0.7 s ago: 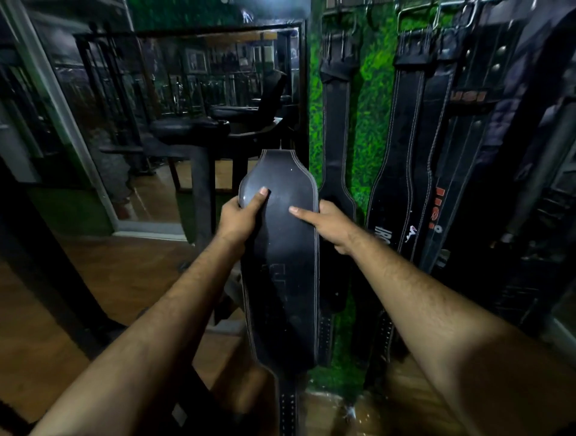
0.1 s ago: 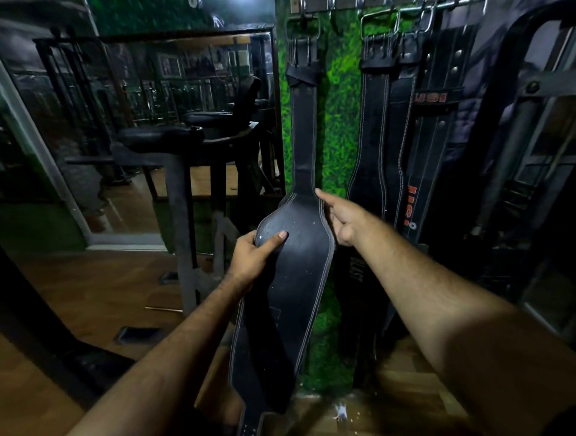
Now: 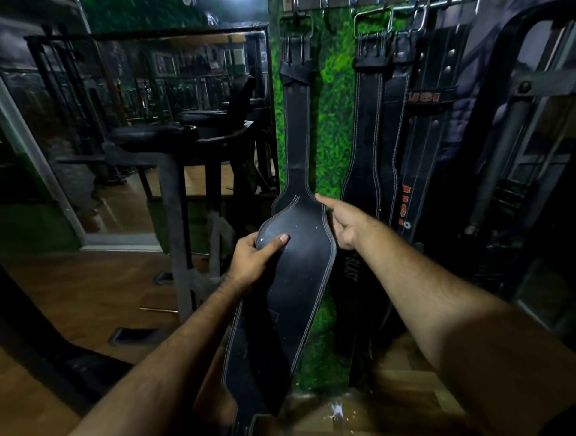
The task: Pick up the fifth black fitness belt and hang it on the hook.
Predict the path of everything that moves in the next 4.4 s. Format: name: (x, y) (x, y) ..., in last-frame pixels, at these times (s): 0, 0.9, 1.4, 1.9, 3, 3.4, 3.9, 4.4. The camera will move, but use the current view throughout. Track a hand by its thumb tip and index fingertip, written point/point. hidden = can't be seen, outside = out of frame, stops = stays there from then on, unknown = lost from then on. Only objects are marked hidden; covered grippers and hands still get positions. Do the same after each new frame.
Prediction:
black leather fitness belt: (278, 297) (328, 292) (318, 286) (322, 281) (321, 262) (331, 262) (342, 260) (328, 254)
left hand: (285, 238)/(284, 241) (319, 213)/(317, 216) (323, 211)/(328, 208) (315, 182)/(312, 194) (320, 248)/(324, 249) (329, 207)/(330, 209) (333, 157)/(339, 163) (301, 140)/(311, 146)
right hand: (307, 196)/(304, 214) (333, 199)/(325, 214) (327, 193)/(325, 196) (306, 165)/(305, 169) (337, 119)/(353, 136) (329, 122)/(336, 126) (342, 150)/(348, 169) (310, 231)/(328, 238)

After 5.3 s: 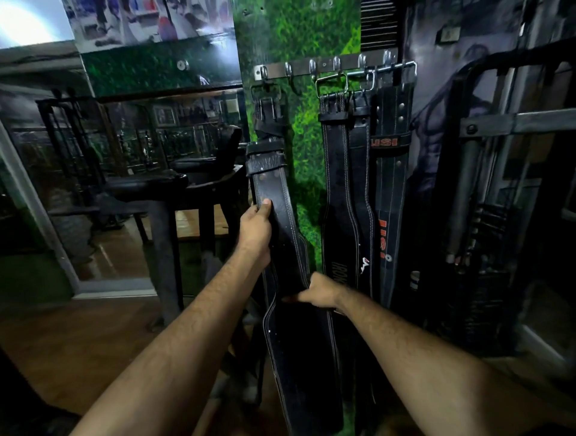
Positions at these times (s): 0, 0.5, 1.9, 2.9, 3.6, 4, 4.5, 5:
black leather fitness belt: (297, 312) (278, 326) (275, 297) (314, 211) (308, 218) (312, 241) (310, 252) (307, 264)
left hand: (269, 201)/(275, 209) (267, 217)/(268, 227) (263, 159)/(272, 162) (281, 79)/(280, 83) (290, 127)/(293, 131) (303, 189)/(301, 196) (303, 248)/(298, 252) (310, 302)/(306, 297)
right hand: (278, 298)/(299, 293) (276, 191)/(275, 198) (279, 168)/(286, 176) (303, 81)/(308, 95) (302, 139)/(308, 153) (304, 202)/(311, 207) (313, 253)/(314, 246) (315, 295)/(319, 291)

